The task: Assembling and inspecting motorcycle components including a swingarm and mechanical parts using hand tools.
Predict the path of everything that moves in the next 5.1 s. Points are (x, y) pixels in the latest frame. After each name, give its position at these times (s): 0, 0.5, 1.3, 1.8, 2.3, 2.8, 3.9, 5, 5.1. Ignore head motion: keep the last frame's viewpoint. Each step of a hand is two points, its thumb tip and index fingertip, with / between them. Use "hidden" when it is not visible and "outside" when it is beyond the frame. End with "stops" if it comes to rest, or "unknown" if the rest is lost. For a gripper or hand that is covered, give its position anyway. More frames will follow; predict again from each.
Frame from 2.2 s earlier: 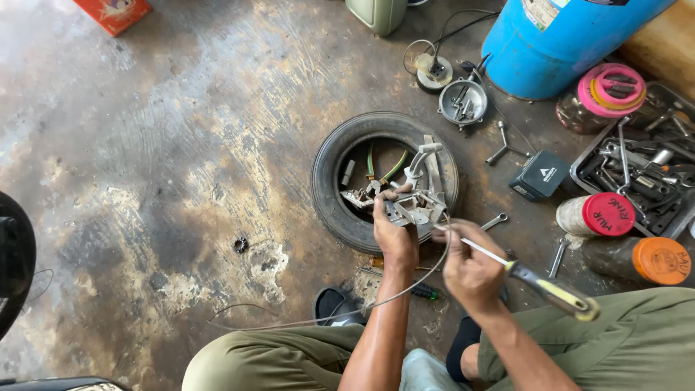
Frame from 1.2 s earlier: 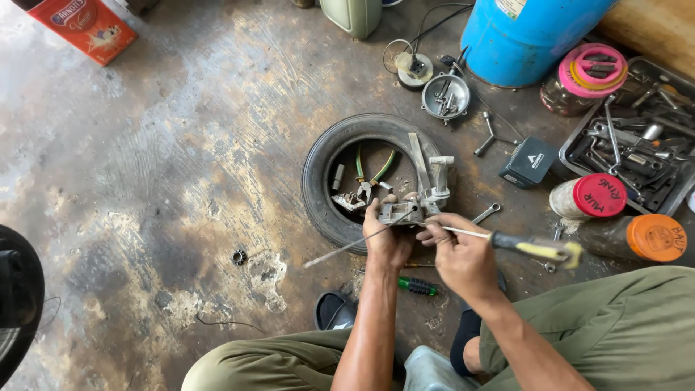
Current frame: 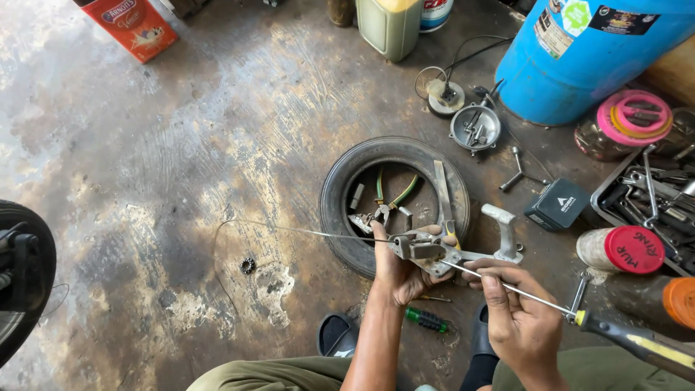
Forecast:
gray metal pedal and bracket assembly with cable: (440, 253) (441, 258) (422, 228) (424, 220) (424, 220) (419, 216) (438, 216) (439, 210) (433, 212)
long screwdriver with black and yellow handle: (581, 318) (595, 327) (525, 312) (554, 288) (550, 276) (541, 273) (545, 301) (547, 296) (564, 289)
left hand: (369, 222)/(437, 225) (373, 222)/(425, 231) (364, 211)/(413, 199) (435, 226)/(423, 216) (386, 198)/(398, 192) (379, 201)/(388, 195) (443, 230)/(420, 203) (407, 213)/(422, 199) (386, 216)/(408, 194)
right hand: (484, 283)/(480, 273) (498, 283)/(496, 273) (451, 268)/(447, 263) (491, 249)/(478, 246) (494, 237)/(481, 232) (494, 233)/(482, 229) (497, 250)/(485, 242) (500, 242)/(490, 234) (516, 240)/(500, 232)

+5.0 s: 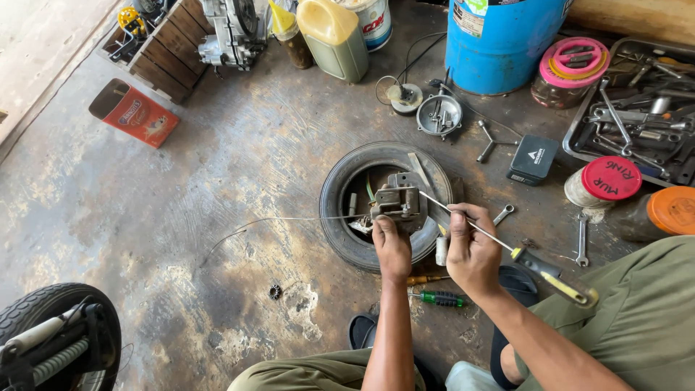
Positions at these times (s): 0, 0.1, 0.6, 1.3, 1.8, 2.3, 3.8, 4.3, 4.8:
gray metal pedal and bracket assembly with cable: (404, 203) (399, 206) (405, 204) (402, 206) (411, 203) (415, 213) (399, 215) (393, 234) (401, 248)
long screwdriver with black and yellow handle: (514, 252) (527, 241) (528, 240) (534, 225) (535, 226) (561, 219) (496, 106) (434, 166) (428, 164)
left hand: (381, 214)/(394, 199) (362, 222)/(378, 198) (372, 217)/(385, 195) (365, 218)/(384, 198) (368, 219)/(399, 194) (371, 223)/(390, 197) (351, 201)/(351, 195) (377, 215)/(386, 209) (392, 223)/(405, 217)
right hand: (458, 215)/(449, 211) (472, 210)/(458, 206) (467, 209)/(456, 209) (484, 207)/(468, 208) (476, 201)/(465, 203) (502, 195)/(486, 199) (427, 133)/(427, 143) (375, 197)/(380, 201) (366, 200)/(374, 205)

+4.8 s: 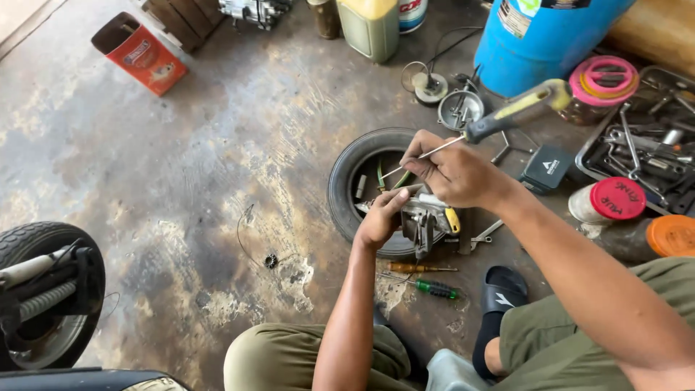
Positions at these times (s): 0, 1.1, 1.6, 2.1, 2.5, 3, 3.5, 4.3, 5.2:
gray metal pedal and bracket assembly with cable: (421, 215) (407, 189) (417, 191) (417, 198) (423, 198) stops
long screwdriver with black and yellow handle: (474, 133) (548, 211) (546, 212) (548, 211) (551, 216) (550, 217) (548, 207) (545, 226) (543, 221)
left hand: (411, 192)/(421, 189) (374, 170)/(383, 177) (378, 179)/(404, 171) (384, 186)/(406, 173) (390, 185)/(411, 175) (392, 184)/(414, 179) (398, 183)/(418, 181) (403, 183)/(424, 184) (406, 185)/(424, 184)
right hand: (404, 160)/(410, 166) (458, 199)/(467, 195) (455, 192)/(461, 192) (453, 188)/(461, 192) (458, 190)/(470, 193) (453, 196)/(464, 196) (455, 193)/(464, 192) (451, 199)/(463, 200) (448, 198)/(458, 202)

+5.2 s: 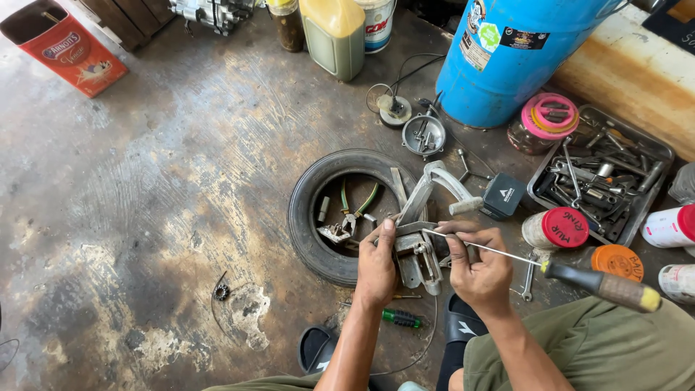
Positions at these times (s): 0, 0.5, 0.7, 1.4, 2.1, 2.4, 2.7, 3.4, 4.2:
right hand: (446, 236)/(457, 241) (457, 229)/(466, 232) (465, 228)/(474, 231) (451, 229)/(461, 237) (443, 226)/(452, 238) (441, 231)/(451, 239) (457, 235)/(469, 232) (446, 238)/(453, 226) (446, 244)/(457, 247)

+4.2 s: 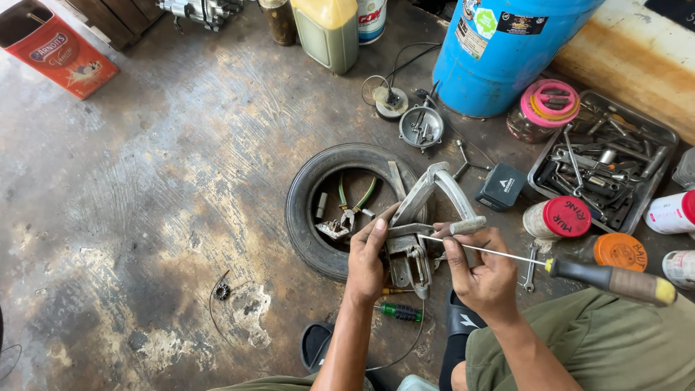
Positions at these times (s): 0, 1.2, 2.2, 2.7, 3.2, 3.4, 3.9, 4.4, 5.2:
long screwdriver with black and yellow handle: (546, 265) (524, 268) (525, 281) (531, 278) (530, 279) (522, 283) (527, 288) (512, 310) (514, 301)
left hand: (386, 224)/(404, 207) (386, 223)/(400, 206) (382, 226)/(391, 204) (386, 229)/(392, 204) (385, 232)/(391, 205) (383, 230)/(388, 204) stops
right hand: (441, 238)/(452, 241) (428, 242)/(438, 250) (429, 245)/(442, 247) (431, 245)/(441, 245) (430, 245)/(438, 243) (425, 251)/(436, 251) (428, 251)/(441, 250) (423, 253)/(437, 254) (421, 255)/(434, 255)

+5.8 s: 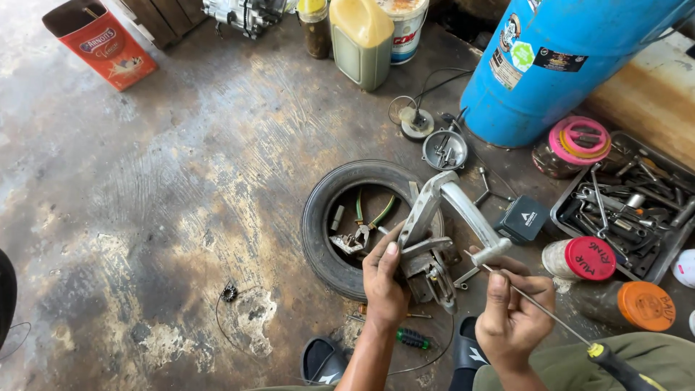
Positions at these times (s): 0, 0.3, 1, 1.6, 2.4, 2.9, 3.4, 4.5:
long screwdriver with black and yellow handle: (592, 348) (576, 333) (573, 303) (561, 319) (515, 346) (521, 333) (526, 330) (529, 330)
left hand: (395, 249)/(409, 221) (393, 244)/(406, 225) (412, 249)/(411, 228) (401, 237)/(410, 229) (408, 232)/(401, 227) (407, 234)/(400, 229) (409, 232)/(402, 228) (412, 237)/(405, 231)
right hand: (491, 282)/(508, 281) (476, 275)/(491, 274) (477, 265)/(484, 265) (463, 273)/(478, 279) (450, 271)/(459, 281) (451, 267)/(461, 278) stops

